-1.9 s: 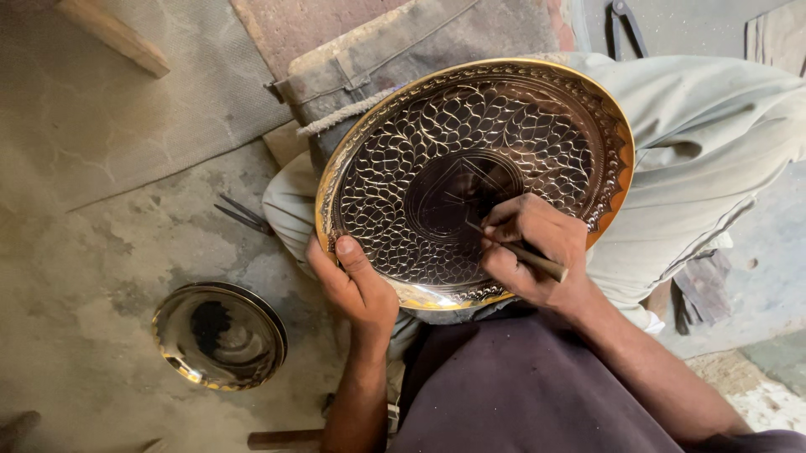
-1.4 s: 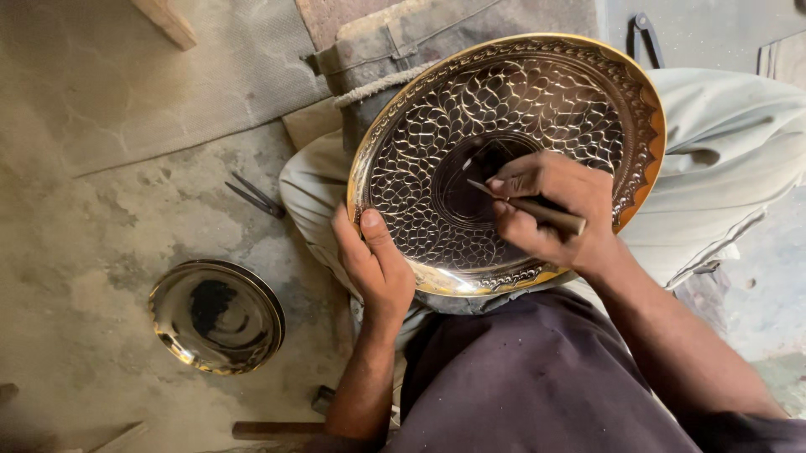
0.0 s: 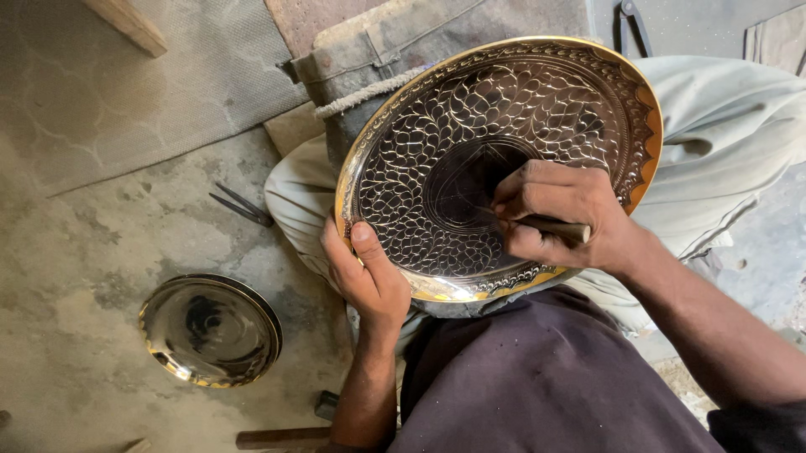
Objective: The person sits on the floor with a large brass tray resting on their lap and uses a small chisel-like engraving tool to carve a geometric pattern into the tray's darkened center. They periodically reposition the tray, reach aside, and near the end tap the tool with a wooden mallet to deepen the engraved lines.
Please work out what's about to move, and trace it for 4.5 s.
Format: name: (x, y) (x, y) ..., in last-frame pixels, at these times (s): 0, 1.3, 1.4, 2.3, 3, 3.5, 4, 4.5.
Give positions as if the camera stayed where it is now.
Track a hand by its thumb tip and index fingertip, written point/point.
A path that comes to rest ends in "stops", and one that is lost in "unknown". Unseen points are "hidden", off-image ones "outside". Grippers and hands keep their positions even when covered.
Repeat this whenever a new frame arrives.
small engraving chisel: (535, 221) (550, 208) (550, 208) (546, 222) (536, 235) (548, 213) (524, 198) (530, 204)
right hand: (508, 232)/(510, 217) (531, 200)/(536, 190) (528, 200)/(533, 189) (522, 206)/(533, 204) (510, 225)/(515, 217) (522, 214)/(517, 200) (505, 195)/(505, 189) (505, 211)/(506, 198)

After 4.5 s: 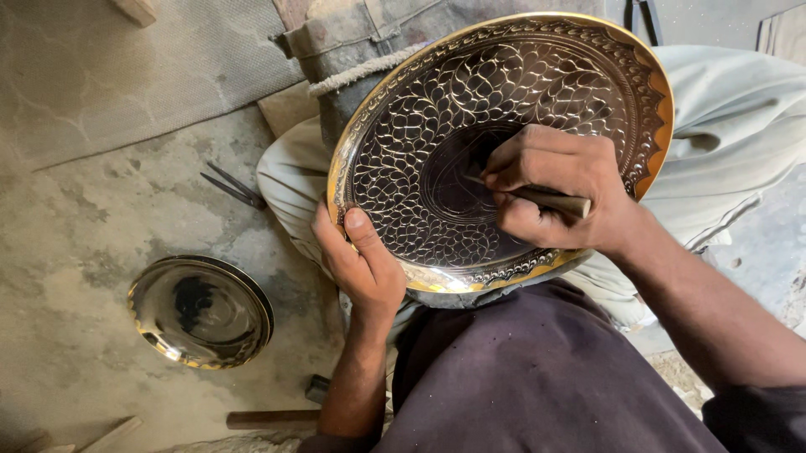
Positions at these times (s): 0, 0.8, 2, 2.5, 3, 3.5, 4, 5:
small engraving chisel: (530, 194) (536, 205) hidden hidden hidden outside outside (565, 178)
left hand: (354, 214)/(337, 189) (355, 216)/(339, 192) outside outside outside (135, 49)/(82, 10) (354, 167)/(340, 130) (358, 217)/(370, 214)
right hand: (504, 200)/(506, 187) (517, 213)/(516, 203) (736, 152)/(727, 152) (736, 152)/(728, 157) (743, 147)/(738, 154) outside/(801, 147) (787, 177)/(790, 168) (554, 176)/(546, 162)

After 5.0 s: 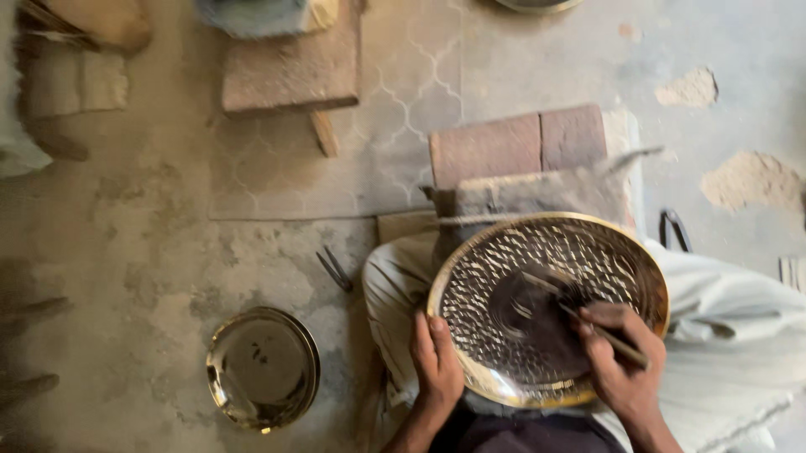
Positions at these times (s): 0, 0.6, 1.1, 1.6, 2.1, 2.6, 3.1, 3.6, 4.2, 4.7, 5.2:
small engraving chisel: (604, 336) (602, 336) (610, 341) (615, 340) (615, 340) (612, 339) (640, 353) (624, 358) (612, 337) (613, 328) (610, 324)
shiny partly engraved brass tray: outside outside outside (249, 11) (254, 28) (259, 35) (272, 107) stops
left hand: (438, 322)/(445, 323) outside/(254, 3) (278, 49)/(249, 41) (286, 99)/(263, 89) (274, 98)/(278, 104) (268, 109)/(275, 115) (343, 179)/(331, 166) (448, 297)/(447, 257) (455, 287)/(449, 255) (452, 281)/(449, 252) (451, 280)/(449, 252)
right hand: (595, 333)/(590, 320) (597, 327)/(596, 324) (599, 334)/(597, 329) (602, 332)/(596, 324) (600, 336)/(594, 327) (600, 334)/(596, 320) (624, 346)/(626, 332) (609, 352)/(613, 347) (595, 336)/(592, 322) (594, 328)/(592, 314) (592, 325)/(591, 313)

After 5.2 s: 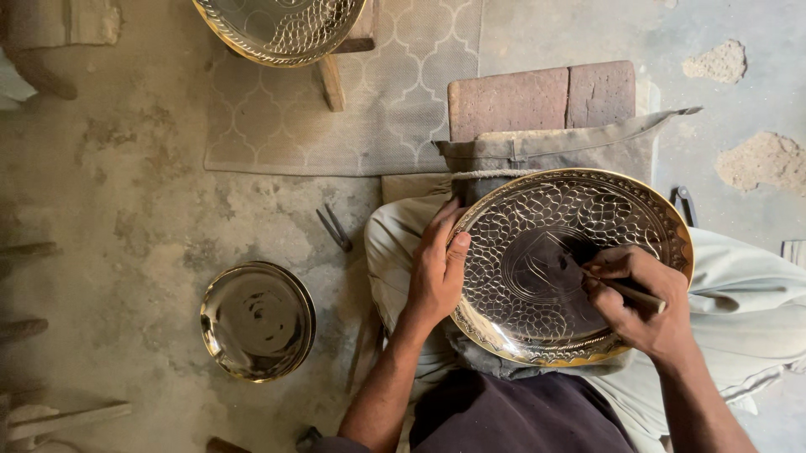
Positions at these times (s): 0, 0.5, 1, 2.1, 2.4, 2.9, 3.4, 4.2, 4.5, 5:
small engraving chisel: (620, 287) (617, 286) (622, 287) (625, 303) (626, 303) (626, 303) (625, 310) (619, 327) (617, 330) (612, 335)
left hand: (463, 233)/(461, 206) (462, 234)/(459, 208) (464, 233)/(460, 204) (478, 232)/(474, 207) stops
right hand: (601, 287)/(601, 275) (601, 288)/(600, 276) (605, 286)/(602, 276) (605, 303)/(612, 293) (604, 300)/(614, 291) (605, 299)/(614, 294) (610, 305)/(616, 300) (609, 319)/(620, 317) (607, 324)/(618, 322) (601, 325)/(612, 326)

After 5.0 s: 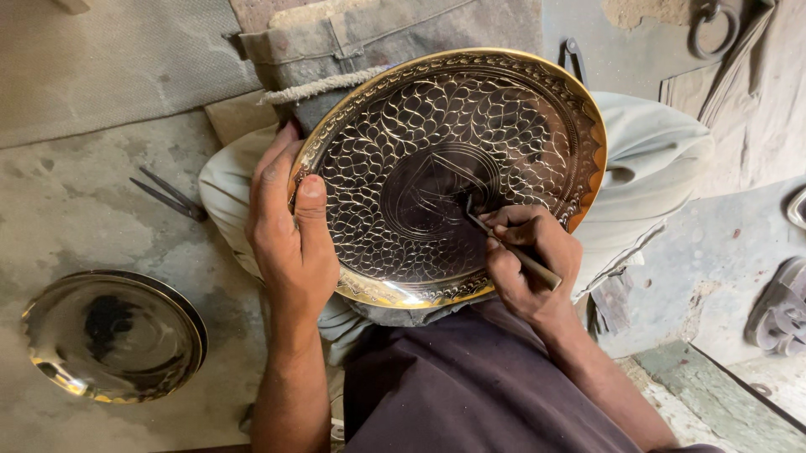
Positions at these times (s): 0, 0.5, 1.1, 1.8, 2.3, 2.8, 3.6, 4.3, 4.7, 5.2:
small engraving chisel: (514, 249) (513, 250) (509, 252) (528, 231) (494, 226) (475, 224) (471, 227) (472, 229) (472, 233) (475, 224)
left hand: (312, 178)/(301, 138) (311, 175)/(299, 134) (312, 177)/(299, 133) (311, 177)/(298, 130) (323, 143)/(326, 104) (358, 101)/(374, 57) (360, 103)/(379, 59) (358, 105)/(378, 61) (358, 104)/(375, 62) (358, 103)/(372, 70)
right hand: (500, 240)/(512, 238) (497, 241)/(509, 240) (498, 245)/(506, 240) (516, 228)/(519, 219) (479, 228)/(477, 210) (459, 211)/(474, 210) (451, 214)/(467, 213) (455, 224)/(460, 221) (451, 236)/(456, 227) (453, 216)/(464, 213)

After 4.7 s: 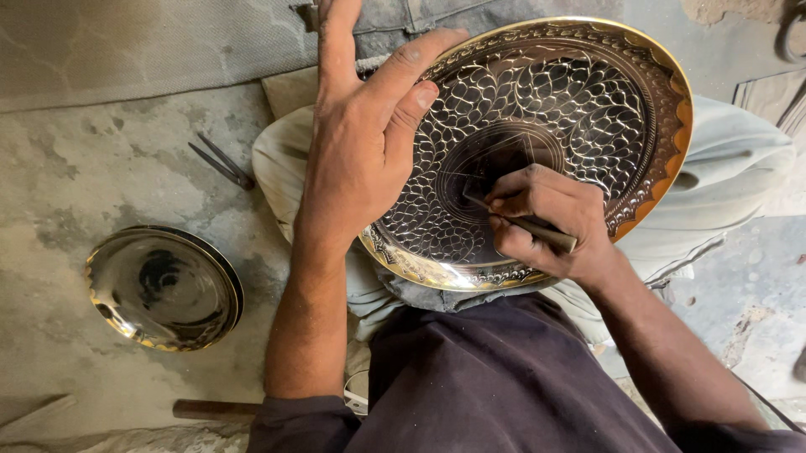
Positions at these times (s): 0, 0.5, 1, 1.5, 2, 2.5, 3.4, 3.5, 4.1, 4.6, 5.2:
dark engraved brass tray: (521, 154) (518, 150) (516, 150) (514, 150) (518, 152) (544, 154) (538, 157) (537, 157) (541, 153) (542, 152) hidden
small engraving chisel: (521, 221) (524, 213) (525, 215) (533, 220) (533, 221) (611, 216) (588, 219) (589, 219) (585, 231) (580, 238) (574, 244)
left hand: (427, 79)/(450, 36) (426, 78)/(445, 45) (428, 78)/(448, 35) (426, 81)/(450, 35) (427, 77)/(447, 38) (413, 108)/(425, 69) (408, 142)/(394, 103) stops
right hand: (499, 223)/(505, 214) (503, 203)/(514, 201) (506, 217)/(513, 205) (508, 224)/(514, 211) (510, 228)/(514, 217) (598, 208)/(591, 193) (569, 209)/(575, 200) (570, 210)/(574, 202) (564, 219)/(576, 213) (563, 223)/(574, 219) (554, 229)/(565, 224)

